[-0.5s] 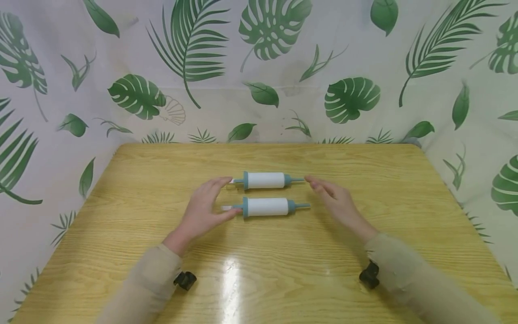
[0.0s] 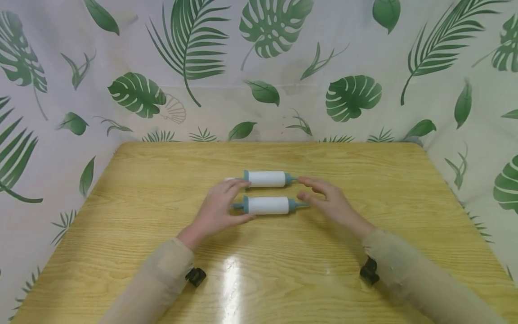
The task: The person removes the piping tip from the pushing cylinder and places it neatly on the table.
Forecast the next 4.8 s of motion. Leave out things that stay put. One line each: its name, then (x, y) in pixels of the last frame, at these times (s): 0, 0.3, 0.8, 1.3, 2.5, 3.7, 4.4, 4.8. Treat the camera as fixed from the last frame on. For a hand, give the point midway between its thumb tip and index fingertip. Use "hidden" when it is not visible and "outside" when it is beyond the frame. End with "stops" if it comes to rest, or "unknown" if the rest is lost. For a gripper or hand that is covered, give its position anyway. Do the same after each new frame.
left hand: (261, 197) (268, 199) (275, 203) (278, 203) (275, 201) stops
right hand: (303, 185) (299, 192) (293, 199) (291, 202) (293, 197) (295, 198) stops

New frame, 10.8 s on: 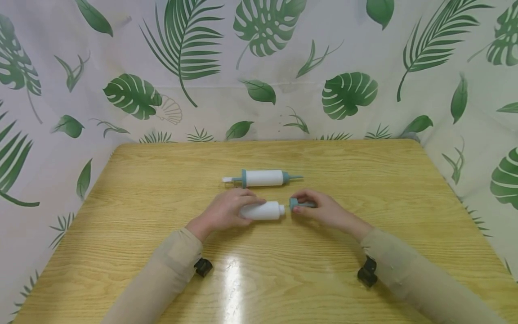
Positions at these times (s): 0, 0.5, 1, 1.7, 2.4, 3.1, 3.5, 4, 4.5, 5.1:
teal piping tip: (306, 204) (306, 204) (305, 205) (304, 204) (302, 205) (298, 205) (293, 205) (292, 204) (285, 202) (286, 205)
teal coupler ring: (293, 203) (294, 203) (293, 204) (292, 203) (290, 204) (286, 204) (282, 204) (280, 204) (274, 200) (278, 205)
left hand: (266, 208) (266, 209) (266, 211) (267, 208) (268, 206) (274, 204) (284, 205) (287, 202) (280, 199) (283, 202)
right hand: (297, 199) (298, 199) (297, 199) (296, 200) (294, 200) (291, 200) (287, 200) (285, 199) (295, 200) (294, 199)

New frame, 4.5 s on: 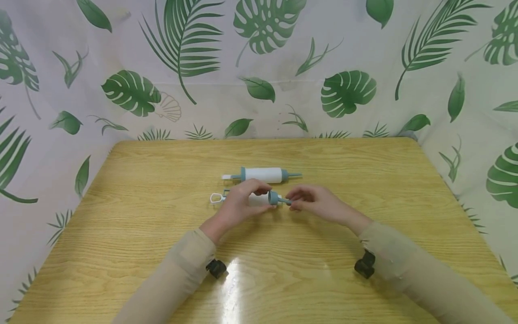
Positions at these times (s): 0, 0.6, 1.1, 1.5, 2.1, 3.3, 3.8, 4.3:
teal piping tip: (284, 200) (285, 202) (286, 200) (282, 199) (280, 197) (298, 198) (300, 201) (301, 203)
teal coupler ring: (273, 197) (277, 202) (279, 200) (282, 198) (291, 197) (319, 201) stops
left hand: (279, 196) (282, 200) (284, 197) (284, 196) (282, 196) (299, 195) (302, 197) (301, 199)
right hand: (294, 198) (293, 196) (288, 196) (289, 195) (297, 194) (321, 197) stops

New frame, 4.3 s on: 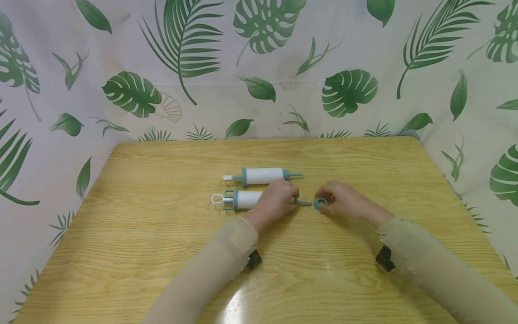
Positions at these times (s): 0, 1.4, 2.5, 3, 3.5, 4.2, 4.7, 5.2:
white piping cylinder: (263, 176) (263, 176) (264, 174) (262, 167) stops
teal piping tip with ring: (291, 175) (291, 175) (287, 172) (287, 164) stops
left hand: (303, 199) (273, 169) (265, 174) (264, 167) stops
right hand: (321, 200) (297, 177) (287, 174) (287, 165) stops

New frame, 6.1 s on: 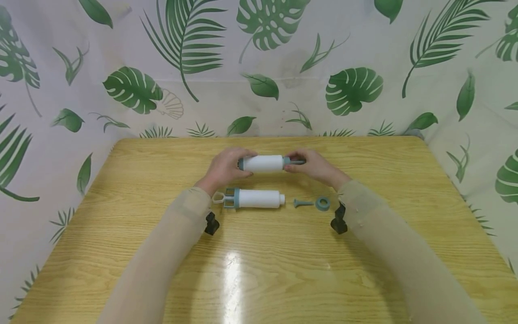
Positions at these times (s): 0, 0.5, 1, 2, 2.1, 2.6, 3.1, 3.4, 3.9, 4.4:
teal piping tip with ring: (291, 162) (289, 164) (292, 162) (296, 164) (296, 164) (294, 166) (294, 168) (293, 168) (293, 169) (283, 171)

